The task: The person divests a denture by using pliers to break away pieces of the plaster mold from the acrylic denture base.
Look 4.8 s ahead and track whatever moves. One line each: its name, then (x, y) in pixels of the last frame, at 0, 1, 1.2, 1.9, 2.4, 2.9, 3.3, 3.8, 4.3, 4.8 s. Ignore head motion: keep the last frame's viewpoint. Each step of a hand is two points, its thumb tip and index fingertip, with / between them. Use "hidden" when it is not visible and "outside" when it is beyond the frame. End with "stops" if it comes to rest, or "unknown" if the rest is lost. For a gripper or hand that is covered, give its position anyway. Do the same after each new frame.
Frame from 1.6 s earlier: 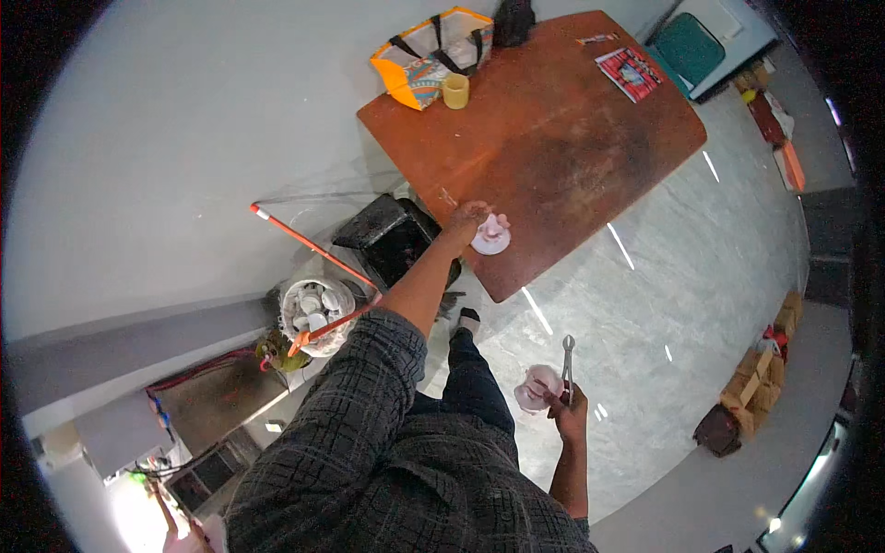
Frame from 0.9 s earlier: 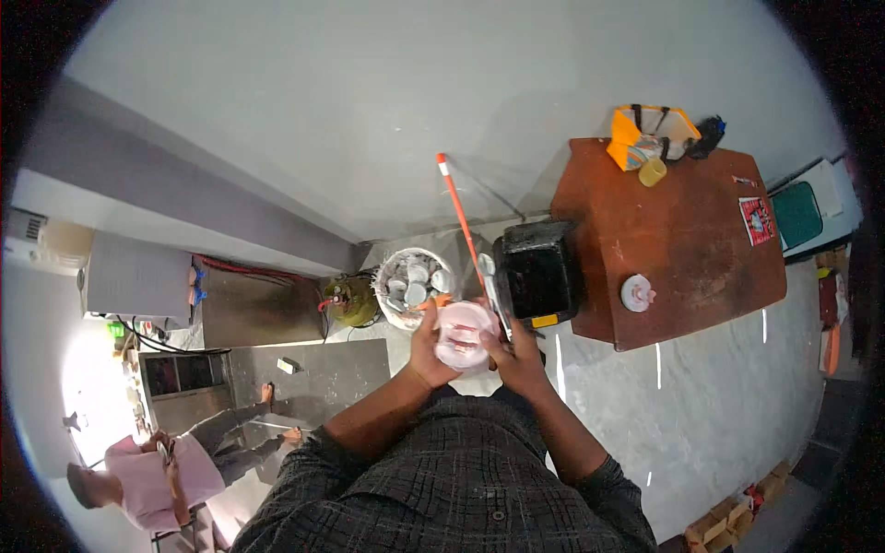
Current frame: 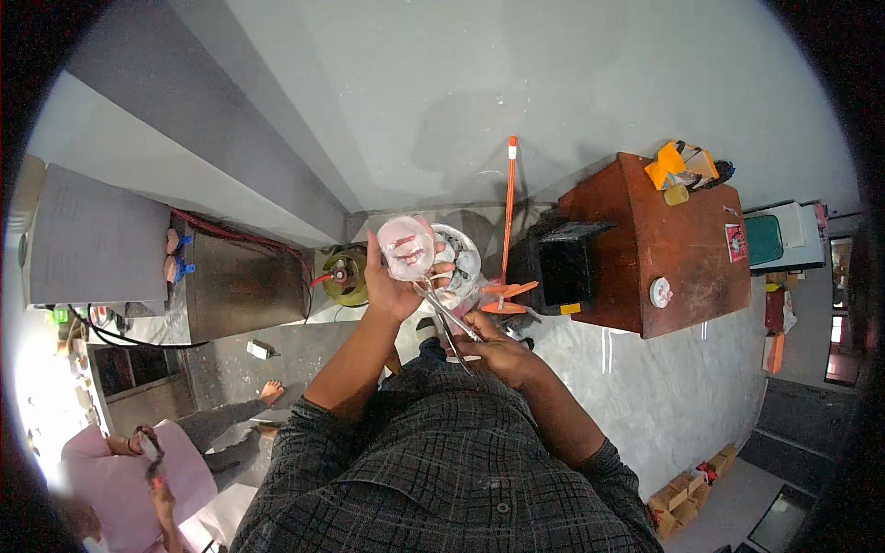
pink denture in plaster mold: (407, 247) (427, 257) (424, 256) (419, 241) (411, 236) (411, 227) (427, 235) (421, 240) (423, 248) (419, 239)
metal pliers: (447, 319) (445, 316) (444, 315) (447, 308) (455, 310) (457, 303) (450, 310) (446, 309) (448, 314) (452, 305)
left hand: (366, 234)/(426, 225) (399, 239)/(439, 243) (397, 236)/(438, 241) (385, 232)/(434, 216) (378, 227)/(432, 210) (373, 213)/(423, 200) (391, 216)/(438, 208) (393, 230)/(432, 224) (398, 240)/(431, 221) (386, 227)/(429, 223)
right hand: (456, 345)/(455, 329) (449, 349)/(453, 347) (440, 348)/(449, 352) (457, 342)/(456, 348) (474, 343)/(459, 316) (461, 342)/(452, 312) (458, 338)/(445, 314) (434, 337)/(426, 332) (449, 341)/(435, 337) (452, 333)/(441, 319)

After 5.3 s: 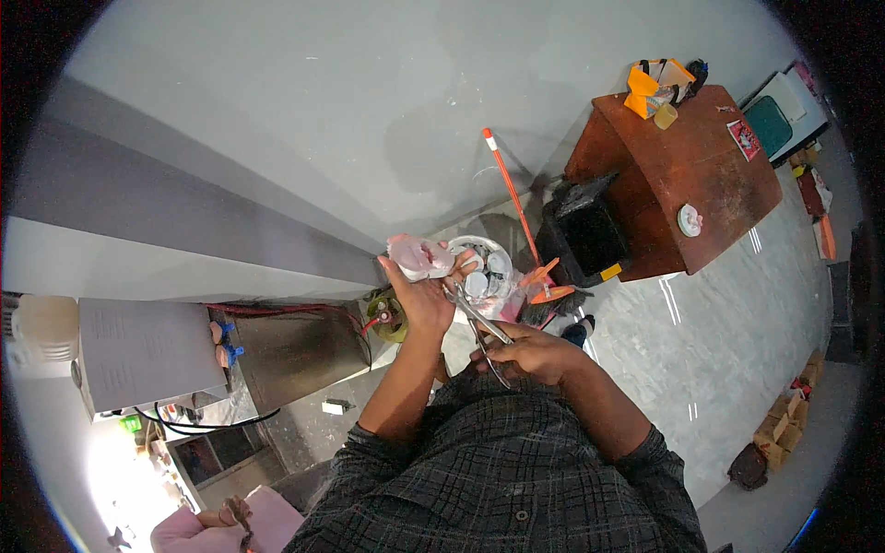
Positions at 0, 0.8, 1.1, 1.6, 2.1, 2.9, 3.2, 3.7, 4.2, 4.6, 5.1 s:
pink denture in plaster mold: (419, 257) (431, 273) (435, 275) (429, 272) (421, 269) (445, 282) (443, 275) (439, 272) (458, 268) stops
metal pliers: (474, 318) (470, 319) (475, 318) (476, 324) (487, 326) (485, 331) (486, 327) (484, 329) (489, 326) stops
left hand: (375, 262)/(424, 240) (400, 268)/(437, 264) (405, 270)/(439, 261) (416, 273)/(426, 250) (392, 265)/(417, 242) (414, 261)/(458, 251) (424, 273)/(444, 249) (402, 254)/(448, 251) (414, 243)/(476, 244) (418, 242)/(476, 240) (420, 243)/(469, 240)
right hand: (489, 353)/(474, 329) (460, 343)/(461, 349) (474, 342)/(482, 339) (489, 352)/(496, 337) (501, 354)/(502, 334) (487, 346)/(489, 336) (486, 346)/(486, 333) (501, 363)/(478, 334) (514, 362)/(482, 330) (517, 351)/(492, 337) (496, 352)/(497, 356)

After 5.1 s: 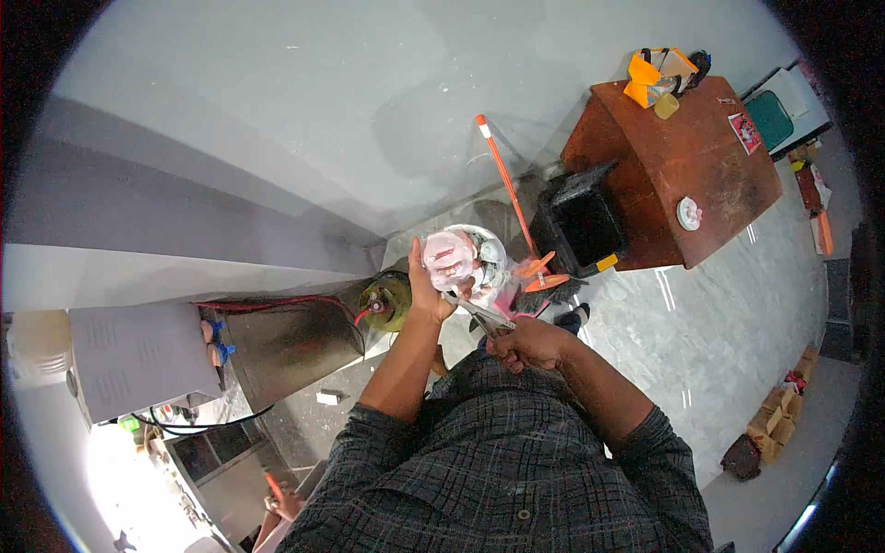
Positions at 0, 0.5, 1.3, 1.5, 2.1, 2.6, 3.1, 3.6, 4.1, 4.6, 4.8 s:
pink denture in plaster mold: (448, 259) (425, 248) (438, 254) (441, 252) (424, 248) (432, 254) (451, 259) (458, 260) (454, 260) (436, 256) (416, 249)
metal pliers: (485, 318) (492, 295) (477, 306) (475, 308) (492, 299) (481, 316) (483, 318) (486, 324) (480, 319) (479, 297) (487, 292)
left hand: (412, 237)/(462, 233) (395, 240)/(430, 231) (409, 242)/(445, 238) (408, 239)/(448, 237) (382, 240)/(432, 229) (398, 237)/(436, 232) (425, 250)/(464, 235) (437, 250)/(464, 247) (434, 252)/(455, 251) (419, 238)/(432, 236) (401, 234)/(415, 233)
right hand: (491, 349)/(492, 353) (499, 323)/(498, 303) (486, 352)/(480, 334) (482, 350)/(484, 345) (494, 328)/(492, 294) (491, 345)/(482, 316) (487, 344)/(479, 328) (494, 345)/(480, 342) (477, 352)/(484, 356) (492, 321)/(501, 323) (498, 324)/(501, 305)

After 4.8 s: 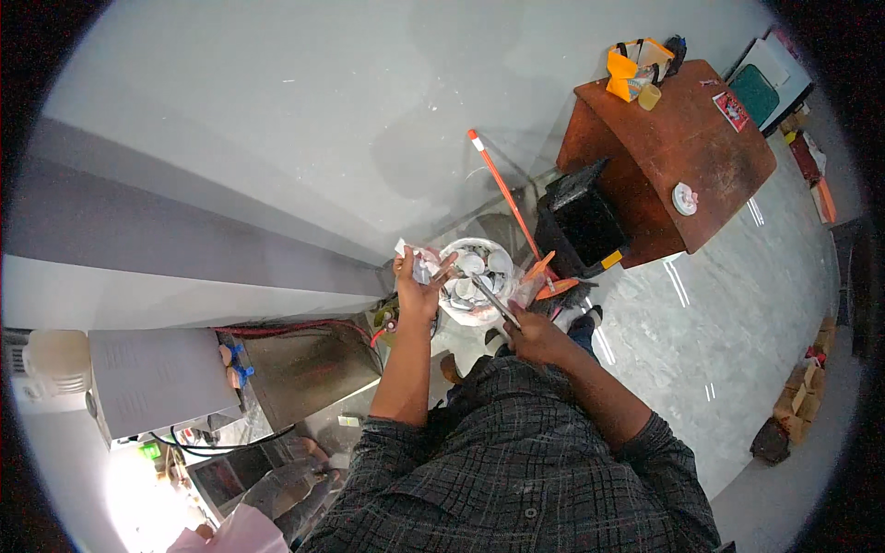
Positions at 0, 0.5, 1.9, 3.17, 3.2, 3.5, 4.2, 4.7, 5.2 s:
pink denture in plaster mold: (420, 261) (426, 255) (442, 274) (445, 262) (445, 261) (448, 266) (453, 266) (454, 263) (433, 259)
metal pliers: (492, 297) (491, 301) (477, 311) (482, 315) (483, 315) (483, 319) (479, 312) (487, 314) (492, 306)
left hand: (404, 248)/(418, 246) (410, 244)/(422, 246) (424, 256)/(436, 257) (409, 246)/(457, 233) (408, 246)/(456, 232) (421, 254)/(457, 247) (429, 254)/(458, 249) (429, 246)/(461, 239) (416, 243)/(431, 249)
right hand: (505, 327)/(507, 309) (495, 331)/(489, 306) (472, 333)/(476, 341) (508, 354)/(489, 333) (509, 354)/(490, 333) (502, 349)/(488, 331) (479, 351)/(495, 354) (492, 351)/(485, 342) (512, 331)/(510, 315)

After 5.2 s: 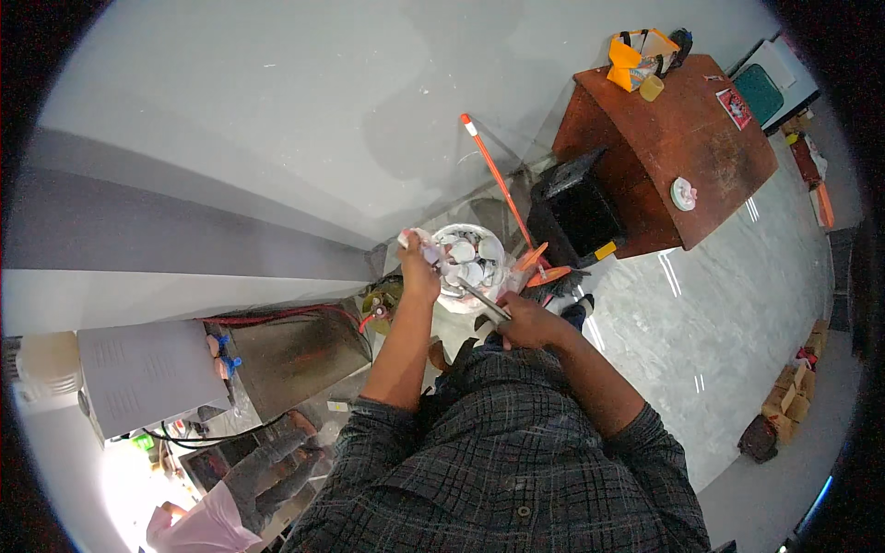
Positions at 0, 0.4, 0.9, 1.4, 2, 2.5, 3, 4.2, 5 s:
pink denture in plaster mold: (423, 247) (418, 255) (415, 248) (429, 252) (438, 261) (429, 256) (421, 249) (414, 253) (416, 261)
metal pliers: (483, 297) (497, 295) (491, 295) (470, 304) (470, 308) (465, 297) (468, 292) (458, 305) (457, 318)
left hand: (405, 232)/(422, 237) (400, 240)/(427, 229) (375, 238)/(414, 224) (403, 242)/(445, 232) (418, 254)/(440, 245) (410, 251)/(432, 241) (401, 247)/(424, 230) (379, 246)/(421, 241) (390, 251)/(414, 248)
right hand: (502, 324)/(501, 308) (505, 332)/(496, 316) (499, 326)/(486, 298) (479, 326)/(469, 303) (465, 326)/(474, 342) (468, 321)/(484, 303) (481, 319)/(494, 298) (464, 325)/(457, 316) (462, 338)/(457, 344)

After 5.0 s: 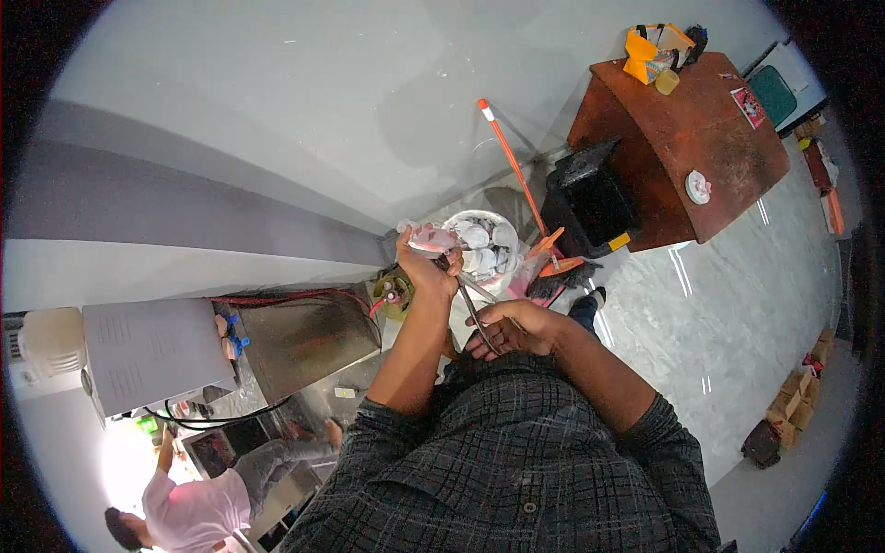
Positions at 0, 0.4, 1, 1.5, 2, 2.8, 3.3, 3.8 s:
metal pliers: (472, 297) (475, 288) (482, 273) (471, 280) (470, 287) (472, 281) (465, 281) (465, 287)
left hand: (404, 228)/(429, 226) (407, 224)/(429, 219) (390, 223)/(417, 213) (385, 217)/(433, 216) (403, 227)/(425, 218) (417, 229)/(436, 226) (391, 229)/(422, 210) (393, 227)/(433, 205)
right hand: (476, 318)/(471, 324) (474, 326)/(485, 334) (485, 300)/(487, 306) (482, 308)/(475, 284) (475, 290)/(462, 285) (464, 307)/(480, 317) (483, 304)/(482, 290) (477, 319)/(467, 292)

